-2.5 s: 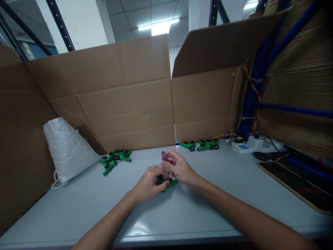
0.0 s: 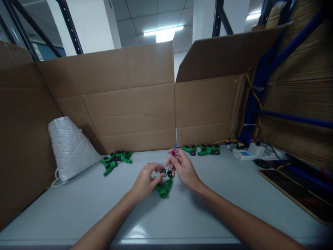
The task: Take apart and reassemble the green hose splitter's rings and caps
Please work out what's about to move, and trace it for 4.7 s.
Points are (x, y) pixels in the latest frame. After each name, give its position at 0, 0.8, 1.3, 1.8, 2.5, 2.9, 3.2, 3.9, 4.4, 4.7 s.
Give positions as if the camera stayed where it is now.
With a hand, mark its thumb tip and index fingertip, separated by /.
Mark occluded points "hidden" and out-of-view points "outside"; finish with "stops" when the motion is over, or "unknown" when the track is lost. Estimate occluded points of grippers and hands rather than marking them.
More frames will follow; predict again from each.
purple-handled screwdriver: (173, 155) (172, 157) (170, 161) (170, 161) (171, 161) (171, 161) stops
small black valve cap: (163, 172) (156, 168) (156, 170) (157, 168) (159, 171) stops
left hand: (163, 175)/(164, 173) (156, 171)/(157, 169) (161, 174)/(157, 170) (160, 171)/(160, 169) (161, 174)/(161, 170) (161, 174)/(161, 172) stops
right hand: (170, 156)/(169, 154) (171, 159)/(170, 159) (169, 164)/(169, 166) (167, 162)/(168, 167) (169, 161)/(169, 162) (168, 162)/(167, 164) (166, 165)/(165, 166) stops

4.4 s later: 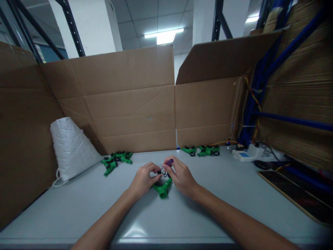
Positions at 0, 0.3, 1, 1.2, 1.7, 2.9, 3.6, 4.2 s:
green hose splitter: (163, 190) (163, 190) (163, 190) (163, 190) (163, 190) (170, 194) (167, 195) (165, 191)
purple-handled screwdriver: (168, 164) (169, 164) (170, 161) (172, 161) (168, 169) (175, 171) (174, 162) (175, 164)
small black valve cap: (159, 172) (158, 172) (157, 167) (157, 167) (160, 169) (173, 180) stops
small black valve cap: (157, 183) (157, 183) (157, 183) (157, 183) (157, 183) hidden hidden (167, 187)
left hand: (161, 175)/(161, 173) (161, 175)/(160, 174) (157, 167)/(159, 167) (157, 166)/(159, 168) (159, 166)/(158, 163) (175, 204)/(176, 195) (171, 188)/(166, 184) (167, 192)/(170, 187)
right hand: (165, 165)/(164, 167) (165, 165)/(165, 167) (168, 162)/(168, 164) (169, 161)/(169, 164) (163, 173)/(163, 169) (176, 174)/(176, 173) (171, 161)/(171, 163) (169, 162)/(170, 166)

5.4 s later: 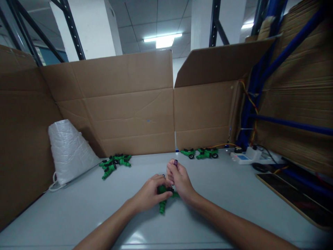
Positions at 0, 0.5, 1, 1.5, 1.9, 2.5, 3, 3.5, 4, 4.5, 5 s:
purple-handled screwdriver: (174, 169) (171, 168) (168, 172) (165, 170) stops
right hand: (168, 162)/(172, 171) (166, 164)/(167, 174) (161, 170)/(158, 169) (163, 165)/(160, 169) (163, 167)/(163, 168) (166, 163)/(164, 169) (166, 162)/(163, 172) (163, 166)/(165, 168) (164, 165)/(165, 166) (164, 165)/(165, 167) (165, 164)/(164, 170)

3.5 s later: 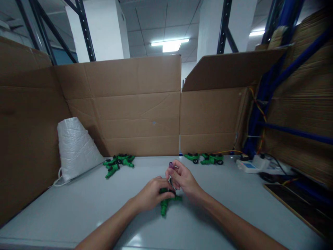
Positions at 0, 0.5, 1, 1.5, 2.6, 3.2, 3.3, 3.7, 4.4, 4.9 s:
left hand: (177, 198)/(177, 196) (177, 198)/(177, 196) (176, 196)/(178, 193) (176, 196)/(177, 192) (175, 196)/(173, 192) (175, 197)/(172, 193) (175, 197)/(172, 193) (175, 196)/(171, 193) (174, 194)/(173, 194) (173, 193)/(171, 192)

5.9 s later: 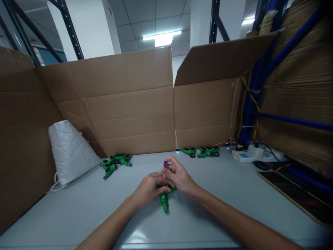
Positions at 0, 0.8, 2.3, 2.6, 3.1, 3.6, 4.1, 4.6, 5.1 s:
right hand: (164, 167)/(164, 167) (167, 161)/(162, 166) (164, 165)/(164, 167) (164, 166)/(164, 166) (166, 162)/(162, 165) (163, 166)/(162, 167) stops

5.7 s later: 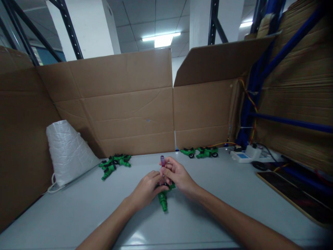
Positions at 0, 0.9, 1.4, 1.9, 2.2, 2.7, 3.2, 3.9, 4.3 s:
purple-handled screwdriver: (163, 166) (164, 165) (165, 166) (165, 166) (168, 165) (170, 164) (171, 161) (167, 166) (167, 168)
small black valve cap: (165, 184) (165, 183) (165, 183) (165, 183) (161, 177) (156, 172) (158, 173) (158, 175) (158, 176)
left hand: (169, 188)/(166, 187) (168, 187)/(166, 184) (168, 187)/(165, 185) (168, 187)/(166, 185) (164, 181)/(165, 180) (158, 175)/(159, 173) (161, 177)/(160, 174) (160, 178)/(159, 177) (160, 180)/(159, 177)
right hand: (162, 168)/(162, 167) (162, 168)/(164, 168) (161, 169)/(163, 165) (160, 170)/(166, 171) (162, 168)/(165, 166) (165, 165)/(166, 163) (167, 162)/(169, 160) (165, 166)/(164, 166) (164, 171)/(164, 170)

